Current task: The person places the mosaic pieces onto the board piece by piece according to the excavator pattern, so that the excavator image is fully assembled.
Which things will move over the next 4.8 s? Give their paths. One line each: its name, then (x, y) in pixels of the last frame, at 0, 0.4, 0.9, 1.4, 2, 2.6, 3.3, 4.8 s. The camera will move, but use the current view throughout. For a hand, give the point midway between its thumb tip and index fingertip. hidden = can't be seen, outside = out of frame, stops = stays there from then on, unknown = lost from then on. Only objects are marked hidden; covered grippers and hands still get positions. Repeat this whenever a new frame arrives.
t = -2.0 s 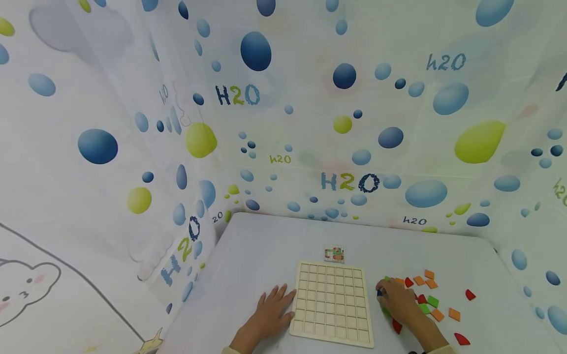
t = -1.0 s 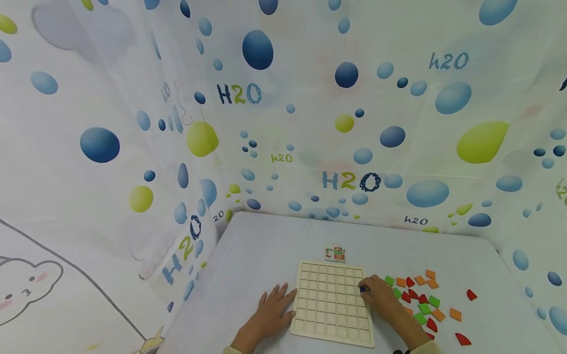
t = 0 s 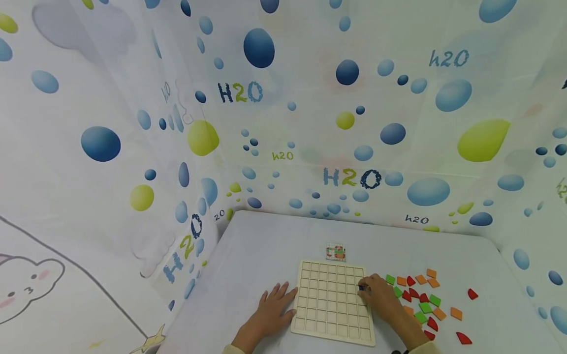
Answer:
green square mosaic piece: (390, 279) (390, 279) (390, 279) (390, 279) (390, 279) (390, 279) (385, 277) (361, 299)
right hand: (351, 289) (351, 290) (352, 290) (352, 290) (355, 288) (383, 278) (378, 278) (354, 304)

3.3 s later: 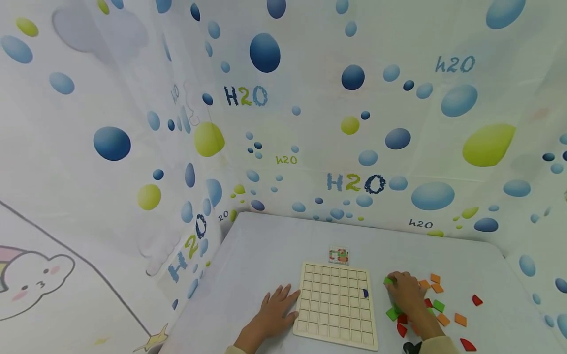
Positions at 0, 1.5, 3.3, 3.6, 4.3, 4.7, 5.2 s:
green square mosaic piece: (388, 281) (363, 302) stops
red quarter-circle mosaic piece: (410, 301) (410, 301) (410, 301) (408, 298) (401, 292) (383, 302) (367, 311)
right hand: (381, 282) (357, 307) (405, 301) (402, 300) (392, 295) (373, 305) (358, 314)

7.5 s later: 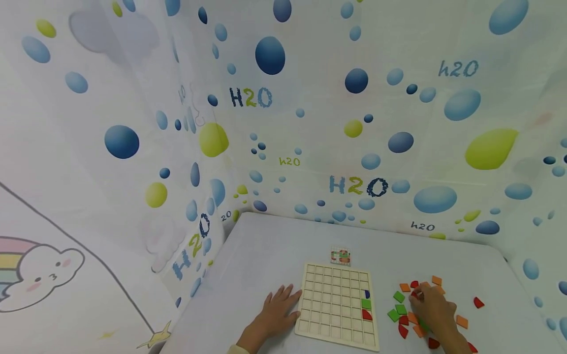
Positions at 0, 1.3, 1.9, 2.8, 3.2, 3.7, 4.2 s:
red quarter-circle mosaic piece: (419, 296) (413, 298) (408, 296) (370, 318) stops
right hand: (406, 298) (403, 303) (397, 299) (362, 322) stops

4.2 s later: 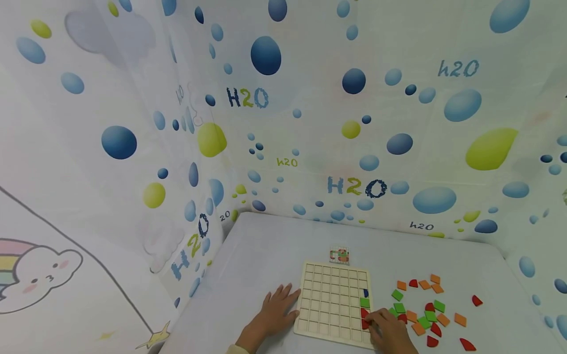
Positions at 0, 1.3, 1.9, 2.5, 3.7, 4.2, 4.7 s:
red quarter-circle mosaic piece: (414, 283) (414, 283) (414, 284) (411, 286) (380, 275) (357, 280) (354, 280)
right hand: (360, 327) (406, 286) (405, 286) (406, 289) (372, 276) (348, 281) (344, 283)

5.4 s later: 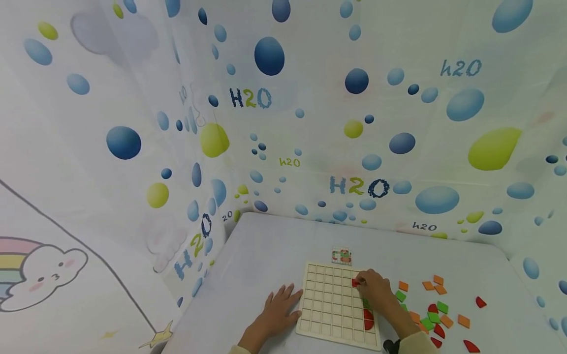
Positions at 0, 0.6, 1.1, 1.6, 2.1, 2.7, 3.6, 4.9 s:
orange square mosaic piece: (404, 286) (403, 285) (403, 285) (403, 284) (382, 281) (356, 289) stops
right hand: (350, 283) (396, 283) (396, 284) (395, 284) (374, 280) (347, 294) stops

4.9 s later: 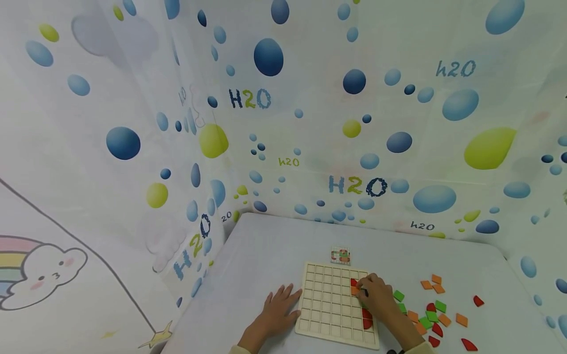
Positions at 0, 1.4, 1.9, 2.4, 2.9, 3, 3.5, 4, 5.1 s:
green square mosaic piece: (399, 296) (396, 289) (382, 289) (361, 295) (358, 300) stops
right hand: (349, 291) (387, 288) (372, 288) (351, 297) (347, 304) (347, 304) (350, 303) (390, 310) (390, 304)

